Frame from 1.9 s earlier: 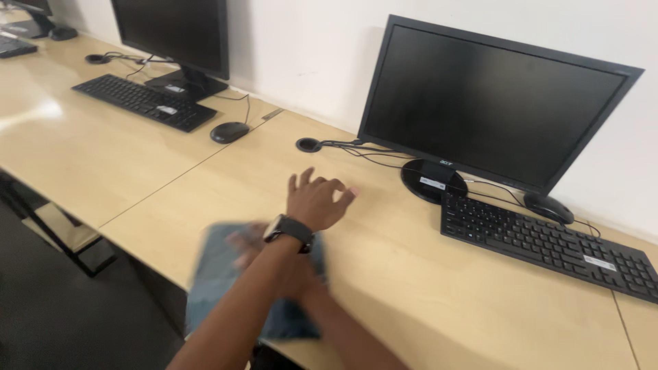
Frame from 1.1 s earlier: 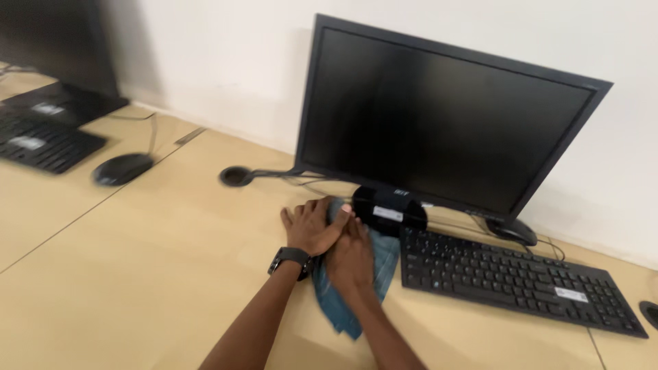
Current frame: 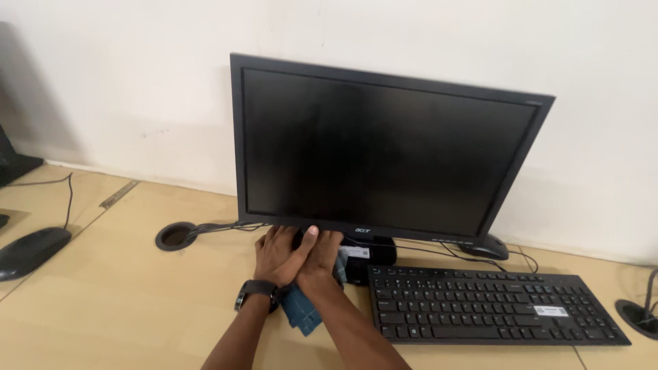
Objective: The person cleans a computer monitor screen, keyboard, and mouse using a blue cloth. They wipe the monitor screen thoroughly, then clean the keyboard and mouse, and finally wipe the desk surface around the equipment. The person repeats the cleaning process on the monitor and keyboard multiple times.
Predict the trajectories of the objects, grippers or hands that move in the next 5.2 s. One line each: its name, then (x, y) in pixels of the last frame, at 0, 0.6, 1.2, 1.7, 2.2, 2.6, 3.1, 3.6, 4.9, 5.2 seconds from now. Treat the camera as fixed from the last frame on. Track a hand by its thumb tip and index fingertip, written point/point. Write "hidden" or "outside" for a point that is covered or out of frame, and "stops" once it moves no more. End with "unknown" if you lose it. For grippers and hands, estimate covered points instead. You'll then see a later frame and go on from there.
blue checked cloth: (308, 293) (325, 304) (342, 288) (358, 273) (299, 313) (296, 311) (297, 296) (295, 287) (330, 285) (328, 294)
left hand: (315, 232)/(300, 223) (322, 245)/(302, 224) (321, 250)/(305, 224) (322, 250)/(305, 224) (322, 240)/(304, 223) (318, 238)/(300, 225) (313, 235)/(295, 230) (303, 231)/(295, 229) (319, 256)/(298, 232) (319, 257)/(298, 228)
right hand: (297, 253)/(310, 233) (308, 271)/(336, 249) (343, 249)/(376, 232) (345, 244)/(370, 221) (310, 270)/(332, 241) (302, 274)/(317, 250) (295, 262)/(309, 249) (298, 242)/(309, 239) (332, 240)/(377, 232) (339, 252)/(369, 238)

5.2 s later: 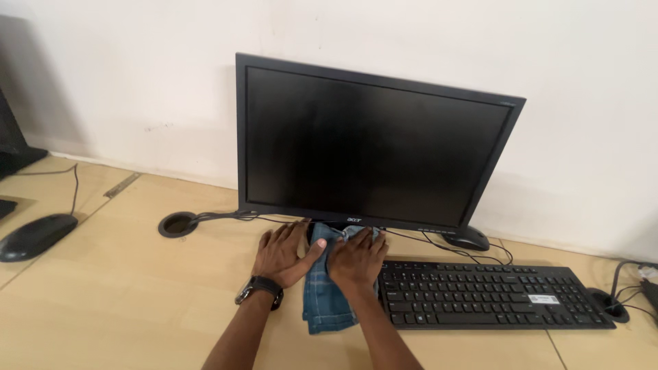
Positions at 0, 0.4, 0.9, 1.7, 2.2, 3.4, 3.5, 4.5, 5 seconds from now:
blue checked cloth: (331, 280) (322, 297) (323, 301) (318, 306) (307, 209) (288, 288) (287, 291) (306, 271) (162, 99)
left hand: (324, 243)/(304, 218) (321, 241)/(303, 216) (316, 246)/(304, 228) (309, 257)/(306, 257) (256, 190)/(262, 183) (244, 269)/(230, 256) (265, 273)/(261, 245) (295, 301)/(294, 242) (150, 85)/(125, 70)
right hand: (342, 240)/(370, 228) (312, 254)/(325, 232) (311, 269)/(327, 240) (307, 281)/(347, 232) (354, 206)/(361, 198) (333, 281)/(338, 252) (309, 286)/(310, 256) (310, 234)/(307, 226) (436, 48)/(444, 37)

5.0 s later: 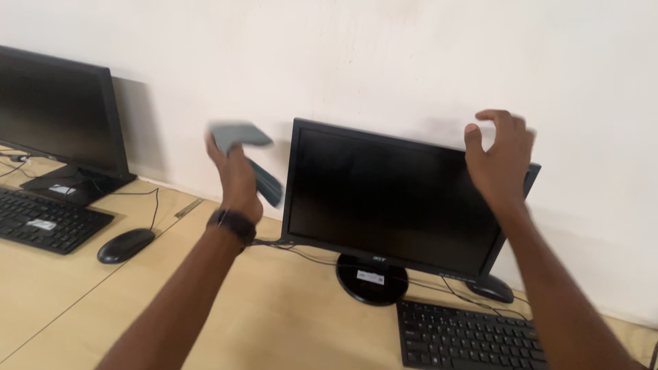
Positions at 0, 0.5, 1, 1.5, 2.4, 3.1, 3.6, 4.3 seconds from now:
blue checked cloth: (247, 154) (341, 129) (338, 136) (355, 132) (382, 147) (521, 170) (387, 147) (506, 166)
left hand: (241, 145)/(224, 131) (373, 136)/(358, 119) (375, 143)/(368, 125) (365, 137)/(371, 124) (355, 121)/(348, 100) (354, 123)/(345, 129) (341, 122)/(342, 123) (345, 120)/(343, 129)
right hand: (469, 131)/(478, 121) (459, 149)/(462, 150) (456, 149)/(459, 151) (456, 133)/(452, 133) (352, 139)/(363, 136) (505, 150)/(505, 156) (355, 141)/(362, 133) (513, 159)/(521, 149)

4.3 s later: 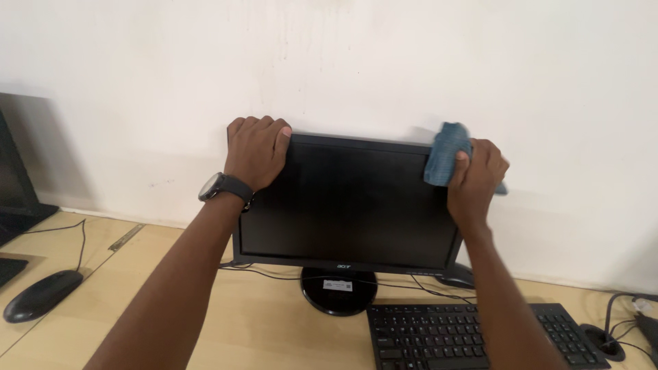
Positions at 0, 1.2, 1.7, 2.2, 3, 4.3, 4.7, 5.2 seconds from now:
blue checked cloth: (454, 159) (460, 189) (460, 198) (425, 183) (422, 183) (285, 201) (274, 234) (290, 212)
left hand: (284, 128)/(286, 137) (285, 130)/(286, 137) (291, 128)/(290, 137) (288, 128)/(288, 136) (288, 132)/(288, 138) (313, 130)/(295, 159) (305, 138)/(299, 140) (314, 143)/(296, 139)
right hand: (460, 151)/(467, 141) (469, 189)/(477, 187) (467, 198)/(479, 198) (367, 197)/(397, 162) (396, 180)/(437, 162) (255, 201)/(271, 168) (247, 251)/(251, 216) (257, 207)/(262, 178)

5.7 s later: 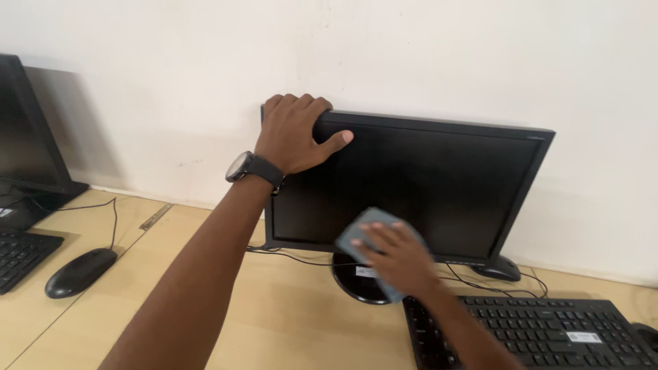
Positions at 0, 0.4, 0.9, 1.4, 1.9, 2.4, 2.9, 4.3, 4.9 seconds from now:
blue checked cloth: (376, 247) (458, 238) (310, 242) (311, 241) (337, 244) (444, 264) (460, 255) (467, 260) (503, 184)
left hand: (349, 136)/(326, 112) (351, 137)/(324, 112) (354, 135)/(323, 117) (343, 122)/(320, 119) (340, 121)/(322, 117) (332, 114)/(322, 117) (339, 115)/(321, 116) (328, 114)/(309, 113) (319, 117)/(320, 112)
right hand: (370, 263)/(359, 240) (433, 255)/(435, 224) (308, 254)/(271, 241) (276, 253)/(255, 249) (331, 259)/(312, 251) (444, 269)/(407, 279) (454, 274)/(464, 233) (480, 244)/(469, 250) (512, 166)/(516, 165)

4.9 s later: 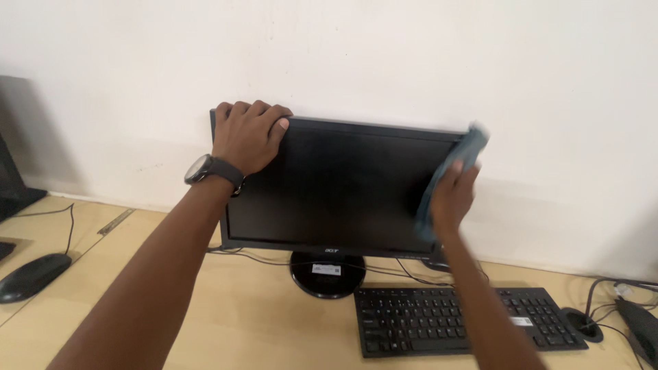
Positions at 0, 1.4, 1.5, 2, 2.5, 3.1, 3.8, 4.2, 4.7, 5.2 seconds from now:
blue checked cloth: (450, 180) (376, 259) (409, 263) (310, 261) (327, 262) (316, 283) (328, 293) (318, 276) (332, 297) (357, 297)
left hand: (283, 121)/(285, 116) (284, 123)/(283, 114) (283, 122)/(282, 114) (288, 125)/(288, 115) (285, 127)/(286, 115) (298, 234)/(302, 224) (285, 253)/(283, 255) (282, 252)/(275, 238) (288, 258)/(285, 246) (295, 264)/(294, 246)
right hand: (456, 164)/(461, 163) (396, 247)/(392, 254) (424, 247)/(419, 251) (305, 247)/(312, 254) (335, 245)/(338, 250) (307, 293)/(320, 275) (283, 289)/(291, 259) (292, 273)/(299, 259) (288, 285)/(302, 261) (335, 263)/(358, 250)

